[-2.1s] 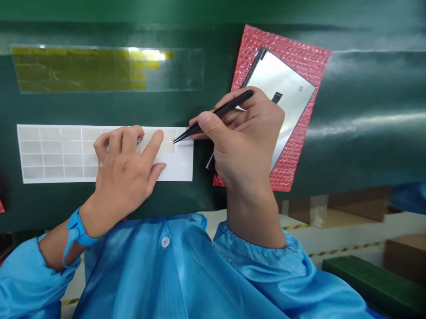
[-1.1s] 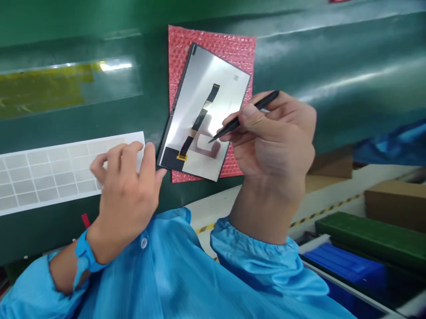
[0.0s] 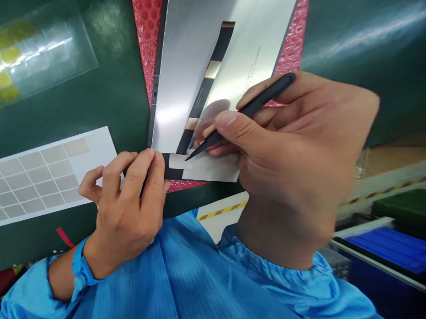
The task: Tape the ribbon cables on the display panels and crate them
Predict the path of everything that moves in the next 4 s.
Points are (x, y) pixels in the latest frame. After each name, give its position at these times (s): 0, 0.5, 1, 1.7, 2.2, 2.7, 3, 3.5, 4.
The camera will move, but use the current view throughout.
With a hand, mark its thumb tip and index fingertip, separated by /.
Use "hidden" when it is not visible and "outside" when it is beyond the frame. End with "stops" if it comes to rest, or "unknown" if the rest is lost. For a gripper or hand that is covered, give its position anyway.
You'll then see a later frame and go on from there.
black tweezers: (240, 117) (240, 117) (242, 117) (275, 115) (266, 123) (249, 121) (139, 162) outside outside
display panel on pink bubble wrap: (216, 75) (214, 78) (217, 76) (223, 71) (224, 83) (195, 100) hidden outside outside
left hand: (155, 180)/(160, 159) (161, 182)/(161, 157) (163, 185)/(174, 162) (174, 194)/(188, 160) (190, 148)/(133, 96) (205, 124)/(182, 124) (96, 155)/(80, 163) outside outside
right hand: (206, 113)/(222, 113) (206, 114)/(221, 114) (209, 114)/(222, 113) (242, 103)/(270, 118) (261, 99)/(278, 118) (288, 66)/(266, 91) unknown

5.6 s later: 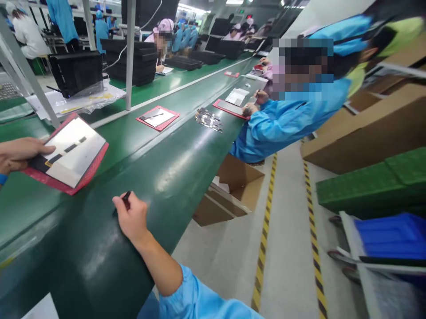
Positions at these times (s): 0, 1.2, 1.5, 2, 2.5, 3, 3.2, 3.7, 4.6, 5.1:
black tweezers: (124, 198) (107, 267) outside (47, 306) (43, 294) (35, 257) (33, 258) (36, 251) (69, 242) (127, 244)
display panel on pink bubble wrap: (68, 152) (111, 243) (111, 243) (111, 243) (111, 243) (111, 243) (111, 243) (111, 243) (111, 243) (111, 232)
yellow tape piece: hidden hidden hidden hidden hidden (35, 281) (35, 281) (35, 280) (68, 270) (124, 272)
left hand: (56, 150)/(54, 152) outside/(85, 312) outside outside outside (24, 306)/(29, 287) (26, 305)/(32, 284) (28, 305)/(34, 281) (22, 301)/(21, 283) (113, 297)/(114, 280)
right hand: (115, 196)/(118, 203) (97, 260)/(108, 259) outside outside/(51, 300) (27, 297)/(41, 292) (20, 264)/(34, 256) (18, 264)/(34, 256) (23, 259)/(33, 254) (54, 249)/(75, 238) (116, 247)/(126, 244)

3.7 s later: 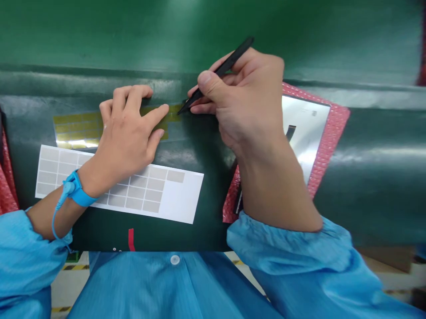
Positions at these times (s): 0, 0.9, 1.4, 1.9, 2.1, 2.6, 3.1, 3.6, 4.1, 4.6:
black tweezers: (216, 75) outside (367, 184) (379, 182) (370, 180) (374, 184) (372, 184) (372, 185) (377, 185) (408, 193)
display panel on pink bubble wrap: (293, 146) (293, 146) (310, 143) (303, 150) (303, 151) (303, 153) (301, 153) (303, 155) (306, 154) (306, 152)
yellow tape piece: (175, 115) (295, 143) (279, 195) (284, 197) (279, 196) (286, 198) (286, 197) (286, 198) (281, 197) (266, 192)
left hand: (157, 134)/(167, 116) (153, 125)/(162, 105) (265, 206)/(280, 196) (258, 205)/(284, 189) (258, 206)/(282, 189) (256, 207)/(279, 191) (250, 207)/(271, 189) (255, 207)/(274, 189) (254, 207)/(283, 198) (247, 207)/(279, 200)
right hand: (189, 74)/(204, 78) outside/(401, 101) (343, 171)/(342, 178) (332, 170)/(348, 181) (322, 172)/(346, 181) (335, 171)/(345, 181) (330, 171)/(349, 181) (329, 172)/(349, 180) (336, 173)/(349, 185) (365, 174)/(377, 188)

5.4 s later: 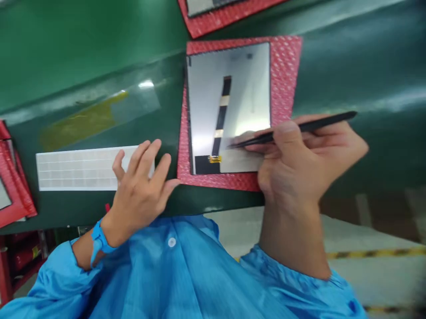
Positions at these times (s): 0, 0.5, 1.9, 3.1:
black tweezers: (293, 130) (144, 135) (264, 113) (260, 114)
gray tape piece: (130, 147) (130, 147) (225, 152) (221, 155)
left hand: (170, 178)/(164, 158) (130, 175)/(122, 156) (162, 171)/(164, 158) (196, 169)/(212, 154)
right hand: (272, 118)/(286, 127) (127, 135)/(141, 135) (243, 106)/(253, 115) (230, 112)/(241, 120)

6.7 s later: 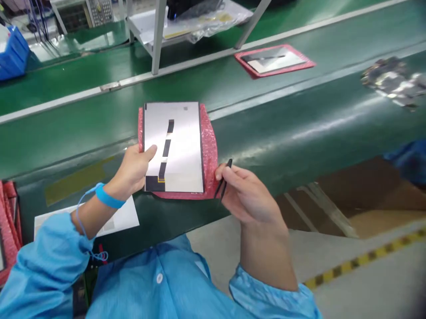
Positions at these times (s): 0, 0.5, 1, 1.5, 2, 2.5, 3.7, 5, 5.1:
black tweezers: (224, 179) (221, 183) (132, 184) (118, 165) (117, 166) (125, 160) (153, 167) (205, 172) (204, 172)
display panel on pink bubble wrap: (175, 149) (177, 168) (178, 164) (178, 164) (178, 164) (178, 164) (178, 164) (181, 154) (182, 154)
yellow tape piece: hidden hidden hidden (113, 185) (113, 185) (115, 181) (134, 187) (182, 185) (182, 186)
left hand: (157, 146)/(164, 144) (156, 188)/(155, 182) (122, 194)/(126, 198) (107, 186)/(113, 178) (104, 185)/(115, 180) (105, 183)/(114, 176) (131, 188)/(132, 195) (171, 195)/(174, 187) (171, 196)/(174, 187)
right hand: (220, 168)/(218, 179) (211, 172)/(215, 178) (117, 186)/(125, 184) (108, 167)/(118, 165) (107, 168)/(117, 166) (112, 158)/(123, 158) (143, 162)/(152, 166) (194, 164)/(202, 171) (194, 165)/(201, 171)

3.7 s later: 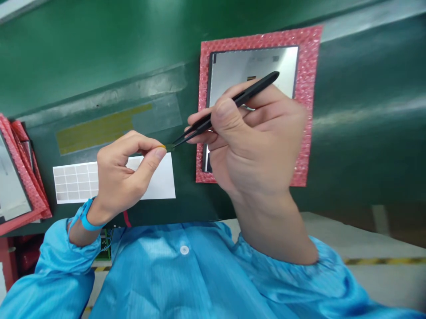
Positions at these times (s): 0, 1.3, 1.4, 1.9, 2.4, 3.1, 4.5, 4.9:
black tweezers: (226, 109) (304, 132) (301, 131) (308, 129) (315, 130) (302, 135) outside outside
display panel on pink bubble wrap: (254, 106) (262, 93) (265, 93) (266, 101) (266, 101) (248, 101) (271, 101) (271, 101)
yellow tape piece: (168, 147) (243, 151) (242, 151) (243, 151) (248, 149) (232, 149) (247, 149) (247, 149)
left hand: (162, 148)/(163, 159) (216, 163)/(224, 151) (216, 164)/(225, 151) (217, 166)/(232, 156) (217, 166)/(233, 156) (206, 179)/(214, 156) unknown
right hand: (210, 94)/(219, 107) (288, 115)/(296, 128) (284, 117)/(292, 129) (286, 124)/(287, 128) (292, 124)/(291, 128) (294, 122)/(300, 135) unknown

